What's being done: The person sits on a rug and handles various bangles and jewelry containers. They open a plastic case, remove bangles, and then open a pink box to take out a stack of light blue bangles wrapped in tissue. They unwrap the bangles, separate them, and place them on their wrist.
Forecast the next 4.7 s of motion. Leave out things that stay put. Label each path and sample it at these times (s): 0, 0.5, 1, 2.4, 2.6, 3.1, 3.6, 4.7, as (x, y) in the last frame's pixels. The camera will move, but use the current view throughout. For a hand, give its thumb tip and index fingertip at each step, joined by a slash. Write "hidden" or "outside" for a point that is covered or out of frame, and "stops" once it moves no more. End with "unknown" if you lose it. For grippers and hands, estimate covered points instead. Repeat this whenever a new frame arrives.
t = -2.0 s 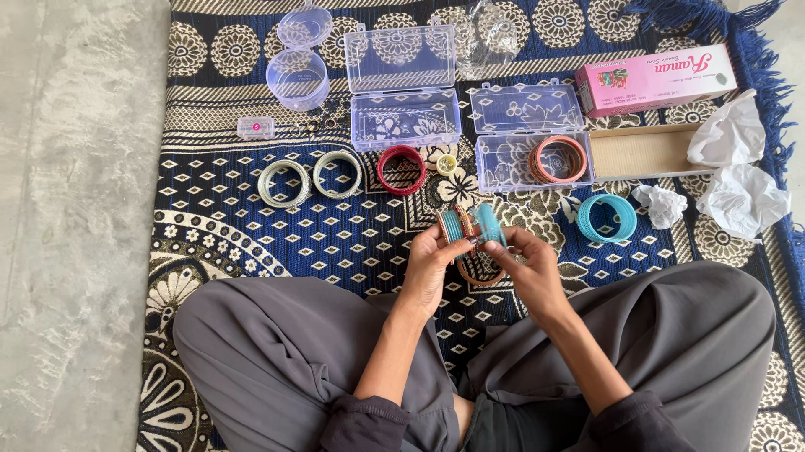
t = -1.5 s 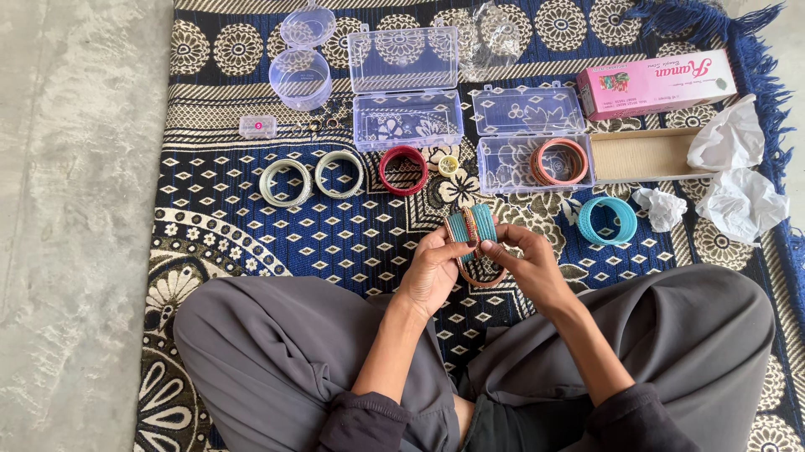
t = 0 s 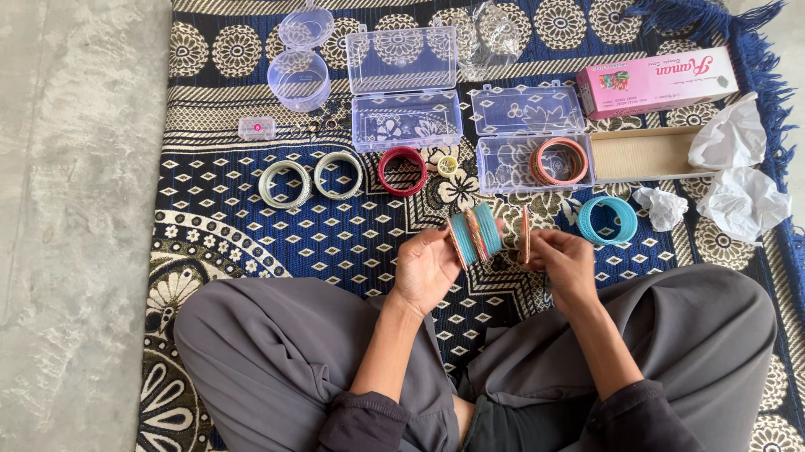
light blue bangle stack: (487, 230) (504, 246) (506, 242) (499, 236) (499, 236) (500, 236) (513, 238) (550, 222)
light blue bangle stack with peach edge: (462, 240) (478, 250) (479, 249) (472, 236) (470, 231) (468, 234) (466, 226) (494, 223)
gold and red bangles: (475, 235) (492, 248) (493, 245) (487, 233) (485, 229) (484, 233) (482, 228) (509, 222)
peach bangle: (526, 236) (518, 241) (521, 239) (509, 236) (508, 228) (511, 233) (526, 231) (568, 219)
left hand: (441, 229)/(480, 217) (459, 233)/(487, 234) (462, 234)/(489, 232) (489, 251)/(491, 241) (483, 246)/(489, 240) (487, 248)/(492, 241) (487, 240)/(491, 237) (497, 216)/(502, 214)
right hand: (533, 235)/(526, 235) (513, 239)/(510, 243) (515, 246)/(511, 240) (518, 237)/(505, 235) (514, 240)/(505, 234) (500, 256)/(502, 232) (516, 250)/(517, 227) (547, 232)/(558, 213)

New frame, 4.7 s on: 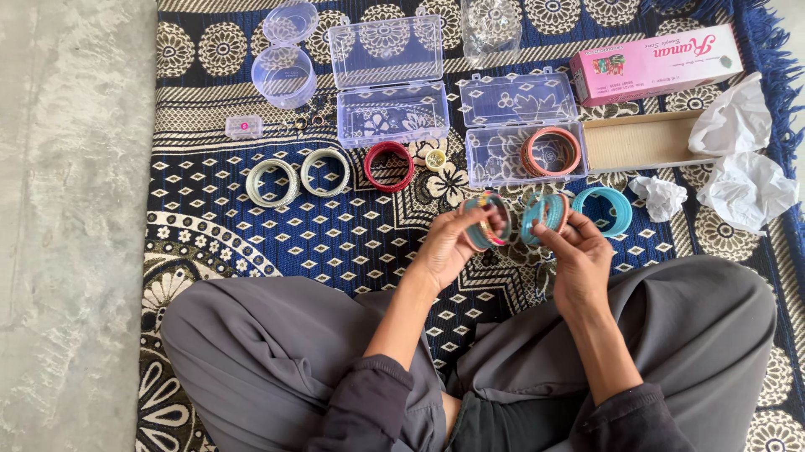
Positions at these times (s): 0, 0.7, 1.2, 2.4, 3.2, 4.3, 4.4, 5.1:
light blue bangle stack: (543, 218) (539, 219) (518, 224) (499, 267) (524, 226) (505, 229) (502, 230) (473, 251)
light blue bangle stack with peach edge: (479, 222) (469, 223) (450, 222) stops
left hand: (486, 213)/(493, 212) (479, 223)/(446, 201) (524, 272)/(519, 190) (486, 309)/(519, 246) (486, 238)/(482, 217) (521, 222)/(538, 187) (523, 214)/(541, 173) (565, 172)/(576, 154)
right hand: (540, 229)/(552, 209) (532, 233)/(545, 211) (515, 243)/(523, 212) (520, 286)/(499, 254) (516, 254)/(508, 247) (539, 216)/(517, 208) (533, 219)/(509, 211) (521, 238)/(493, 233)

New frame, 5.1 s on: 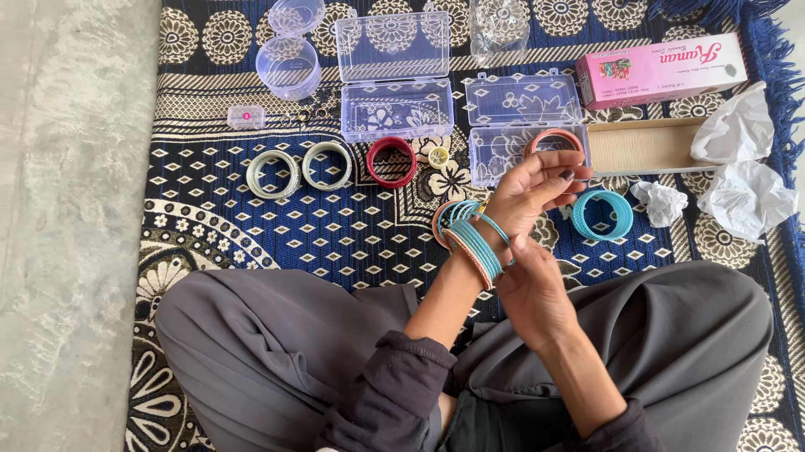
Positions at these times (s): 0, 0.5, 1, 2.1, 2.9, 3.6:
light blue bangle stack: (474, 251) (435, 242) (441, 250) (462, 242) (462, 227) (457, 242)
gold and red bangles: hidden (503, 227) (534, 186) (521, 158) (481, 212) (471, 226)
left hand: (570, 174)/(582, 156) (517, 164)/(526, 149) (511, 187)/(521, 182) (543, 155)/(554, 112) (550, 135)/(562, 117) (553, 151)/(559, 131)
right hand: (523, 239)/(496, 234) (499, 262)/(497, 238) (541, 216)/(546, 196) (562, 163)/(534, 150) (514, 219)/(488, 211) (514, 239)/(479, 226)

